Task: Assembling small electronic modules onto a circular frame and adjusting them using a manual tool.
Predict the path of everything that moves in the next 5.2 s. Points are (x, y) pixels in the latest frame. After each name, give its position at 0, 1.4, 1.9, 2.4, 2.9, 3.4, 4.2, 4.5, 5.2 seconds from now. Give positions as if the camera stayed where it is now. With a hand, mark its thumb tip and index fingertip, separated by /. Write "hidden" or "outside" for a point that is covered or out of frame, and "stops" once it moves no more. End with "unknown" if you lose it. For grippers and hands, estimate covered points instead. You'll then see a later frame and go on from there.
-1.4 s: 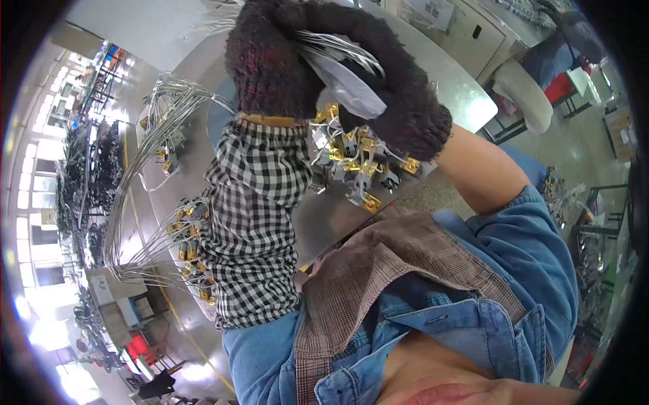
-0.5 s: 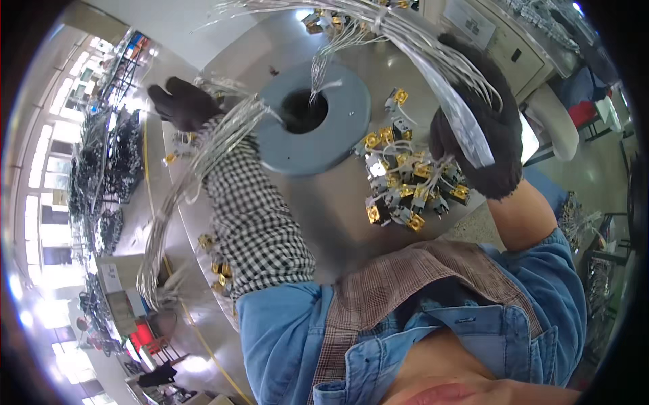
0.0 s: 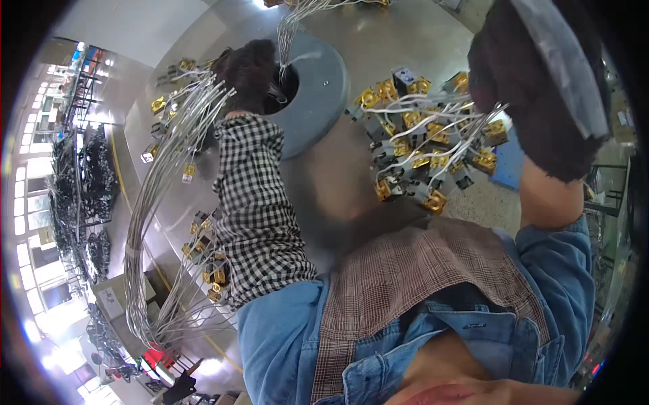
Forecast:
bundle of metal thermostat modules with silver capillary tubes: (441, 137) (465, 154) (408, 146) (374, 201) (374, 201) (374, 201) (374, 201) (374, 201) (427, 202)
bundle of metal thermostat modules with silver capillary tubes: (193, 265) (193, 265) (193, 265) (218, 288) (218, 277) (186, 253) (195, 217) (176, 193) (187, 159)
bundle of metal thermostat modules with silver capillary tubes: (174, 109) (174, 109) (174, 109) (174, 109) (174, 109) (174, 109) (178, 124) (185, 79) (205, 59)
left hand: (254, 48)/(253, 37) (240, 42)/(240, 35) (257, 79)/(241, 71) (178, 303)/(140, 317) (140, 270)/(133, 247) (144, 165)/(136, 145) (276, 131)/(275, 125) (242, 127)/(240, 121) (340, 93)/(319, 71)
right hand: (539, 34)/outside (292, 65)/(296, 64) (280, 83)/(274, 70) (204, 216)/(215, 208) (159, 140)/(153, 114) (239, 115)/(247, 115) (206, 95)/(202, 74) (204, 56)/(208, 33) (466, 161)/(462, 129)

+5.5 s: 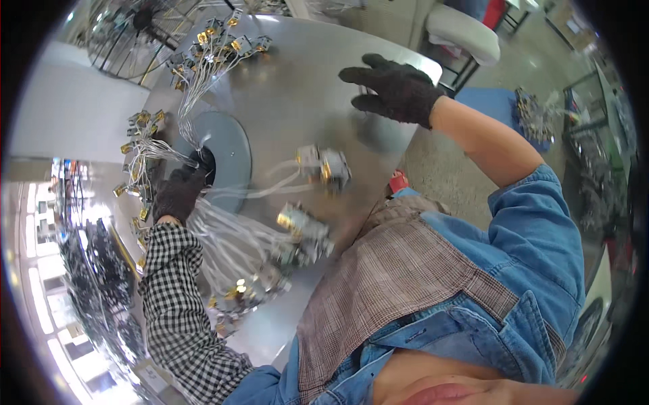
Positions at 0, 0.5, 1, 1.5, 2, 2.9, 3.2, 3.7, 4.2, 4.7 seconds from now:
bundle of metal thermostat modules with silver capillary tubes: (269, 243) (254, 283) (197, 277) stops
bundle of metal thermostat modules with silver capillary tubes: (213, 56) (213, 56) (209, 63) (217, 71) (228, 75) (237, 74) (237, 92) (243, 94) (244, 87) (250, 85)
left hand: (205, 180)/(195, 170) (189, 224)/(189, 212) (198, 125)/(179, 116) (195, 135)/(183, 127) (195, 129)/(186, 124) (198, 131)/(186, 124) (199, 140)/(188, 131) (204, 141)/(193, 132) (204, 144)/(194, 136) (209, 145)/(198, 136)
right hand: (358, 112)/(345, 85) (361, 91)/(335, 76) (264, 64)/(259, 63) (291, 73)/(265, 72) (301, 51)/(276, 53) (293, 68)/(275, 64) (263, 64)/(242, 65) (255, 63)/(241, 50) (272, 86)/(263, 83) (276, 58)/(260, 62)

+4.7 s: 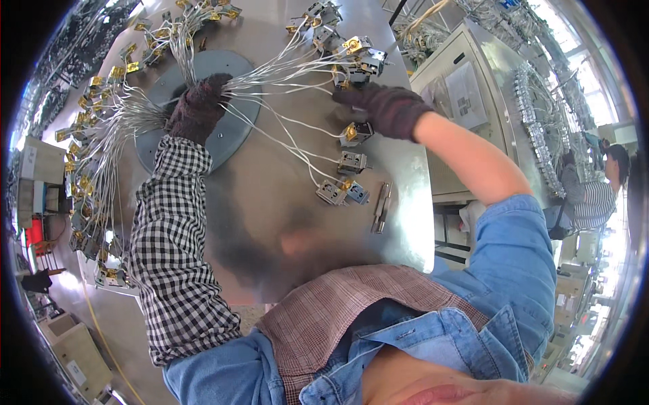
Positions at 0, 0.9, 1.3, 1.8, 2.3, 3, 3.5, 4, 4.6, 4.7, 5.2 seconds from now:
bundle of metal thermostat modules with silver capillary tubes: (319, 96) (329, 99) (327, 106) (325, 108) (325, 121) (330, 130) (325, 151) (327, 162) (335, 161) (328, 163) (324, 164)
left hand: (226, 95)/(228, 77) (226, 93)/(230, 75) (225, 94)/(228, 77) (224, 96)/(228, 79) (225, 98)/(235, 79) (218, 102)/(227, 83) (224, 99)/(235, 82) (233, 100)/(241, 81) (259, 94)/(254, 74) (273, 83)/(253, 81) (242, 88)/(236, 83)
right hand: (367, 109)/(353, 91) (382, 123)/(367, 110) (373, 136)/(361, 120) (367, 76)/(359, 48) (361, 155)/(345, 134) (377, 128)/(367, 109) (370, 180)/(356, 152) (373, 192)/(356, 168) (365, 166)/(366, 151) (367, 165)/(369, 148) (365, 160)/(372, 123)

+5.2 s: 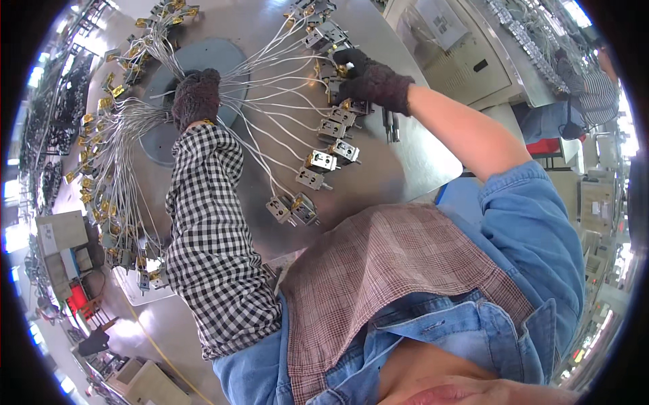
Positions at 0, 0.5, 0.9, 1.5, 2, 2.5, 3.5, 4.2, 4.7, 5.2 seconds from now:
bundle of metal thermostat modules with silver capillary tubes: (306, 111) (298, 108) (303, 104) (301, 102) (303, 118) (305, 130) (294, 139) (296, 140) (289, 139) (288, 142)
left hand: (210, 76)/(204, 74) (206, 84)/(203, 79) (217, 73)/(212, 73) (215, 77)/(212, 75) (220, 80)/(222, 72) (213, 82)/(214, 76) (204, 96)/(204, 95) (202, 100)/(201, 98) (194, 113)/(198, 105) (193, 112)/(197, 104)
right hand: (340, 95)/(337, 60) (335, 65)/(325, 43) (344, 61)/(328, 56) (318, 101)/(320, 72) (341, 104)/(329, 92) (344, 109)/(337, 94) (321, 84)/(305, 62) (343, 84)/(326, 82) (344, 97)/(329, 84) (343, 92)/(328, 70)

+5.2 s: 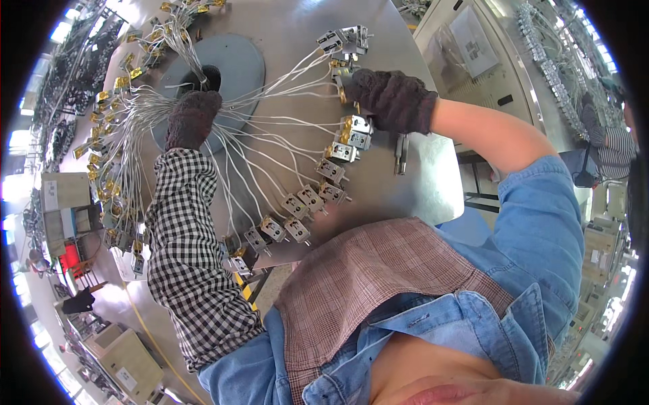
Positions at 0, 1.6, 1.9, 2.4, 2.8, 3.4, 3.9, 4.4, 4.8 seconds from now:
bundle of metal thermostat modules with silver capillary tubes: (299, 154) (301, 164) (301, 164) (307, 162) (312, 159) (311, 162) (309, 163) (313, 158) (306, 161)
left hand: (207, 107)/(212, 98) (211, 108)/(216, 101) (218, 106)/(221, 102) (219, 99)/(225, 91) (223, 97)/(229, 90) (216, 103)/(222, 96) (221, 100)/(224, 96) (215, 106)/(220, 100) (217, 106)/(219, 101)
right hand: (363, 111)/(351, 86) (362, 125)/(333, 129) (365, 120)/(353, 117) (366, 107)/(355, 96) (382, 109)/(365, 104) (368, 102)/(351, 92) (367, 107)/(356, 101) (356, 91)/(342, 65) (328, 35)/(333, 0)

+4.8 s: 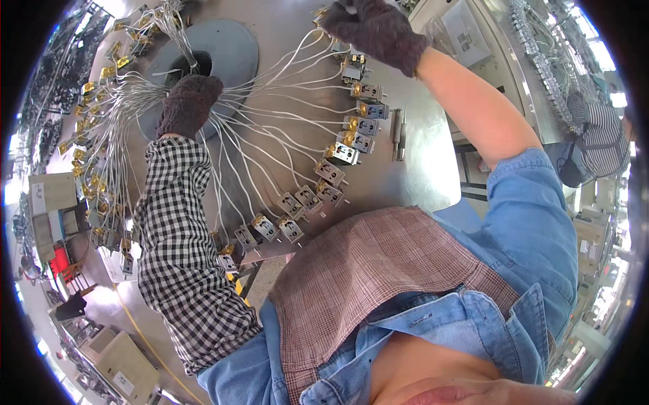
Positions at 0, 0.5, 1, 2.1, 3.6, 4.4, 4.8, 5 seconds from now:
bundle of metal thermostat modules with silver capillary tubes: (302, 147) (308, 147) (310, 144) (301, 158) (286, 165) (275, 168) (274, 167) (254, 178)
left hand: (208, 92)/(210, 87) (214, 88)/(215, 84) (210, 87)/(215, 80) (210, 94)/(212, 94) (190, 120)/(191, 120) (179, 128)/(181, 123) (156, 129)/(155, 114) (124, 222)/(121, 195)
right hand: (330, 18)/outside (361, 95)/(344, 62) (362, 58)/(342, 36) (380, 94)/(351, 68) (331, 58)/(314, 36) (310, 60)/(304, 48) (351, 35)/(334, 6) (364, 112)/(345, 70)

